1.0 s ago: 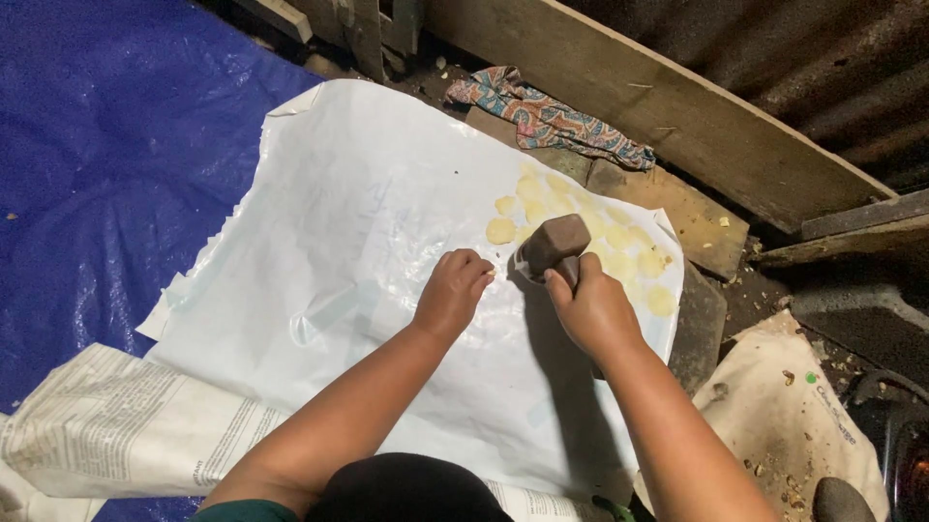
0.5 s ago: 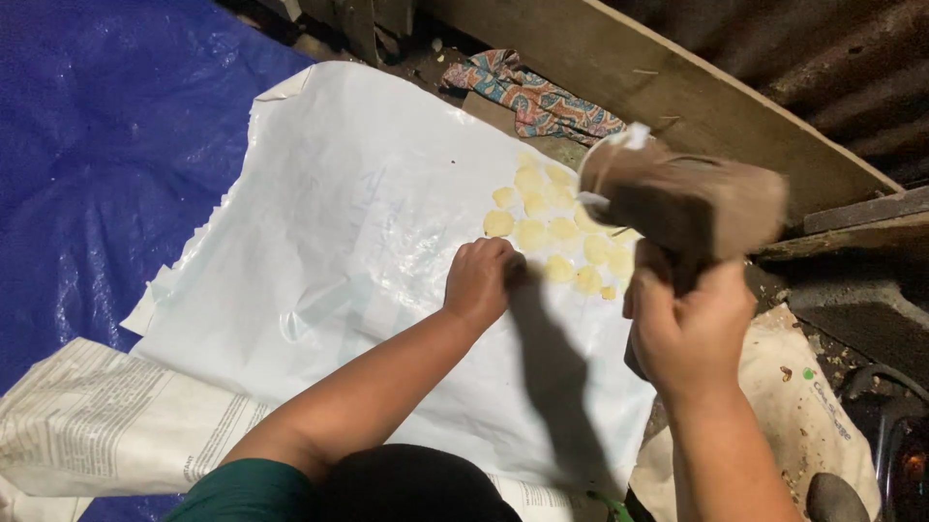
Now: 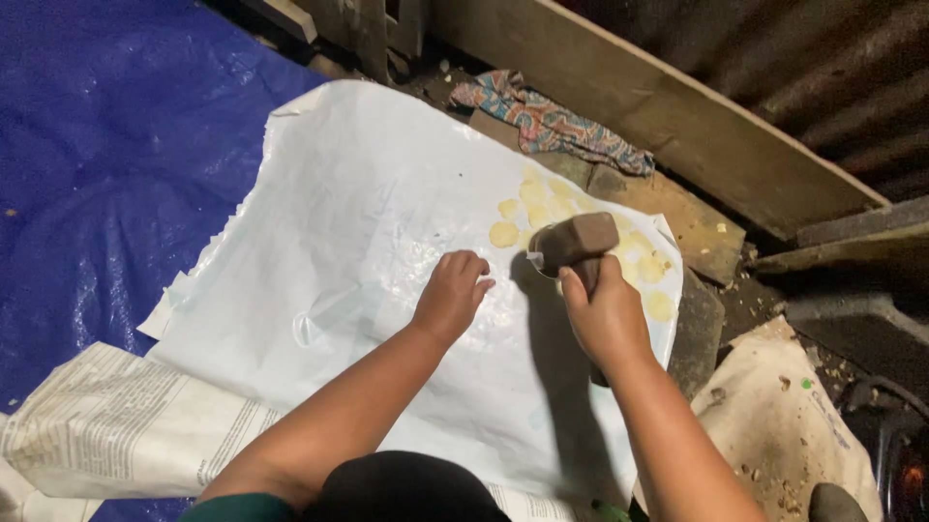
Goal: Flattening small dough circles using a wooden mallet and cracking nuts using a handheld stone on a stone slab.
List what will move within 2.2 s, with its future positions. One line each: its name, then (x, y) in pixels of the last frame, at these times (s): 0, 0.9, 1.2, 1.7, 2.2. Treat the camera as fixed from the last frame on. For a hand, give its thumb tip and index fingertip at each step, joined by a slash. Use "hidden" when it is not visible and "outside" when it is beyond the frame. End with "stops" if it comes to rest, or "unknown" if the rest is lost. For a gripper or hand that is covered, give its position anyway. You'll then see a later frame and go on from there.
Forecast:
wooden mallet: (578, 251) (657, 175) (515, 248) (544, 230) (519, 252)
left hand: (491, 274)/(485, 262) (495, 256)/(495, 250) (464, 267)/(464, 257) (486, 267)/(481, 260) (467, 269)/(458, 268)
right hand: (565, 267)/(591, 272) (612, 222)/(627, 228) (512, 268)/(540, 267) (532, 252)/(558, 260) (513, 273)/(538, 274)

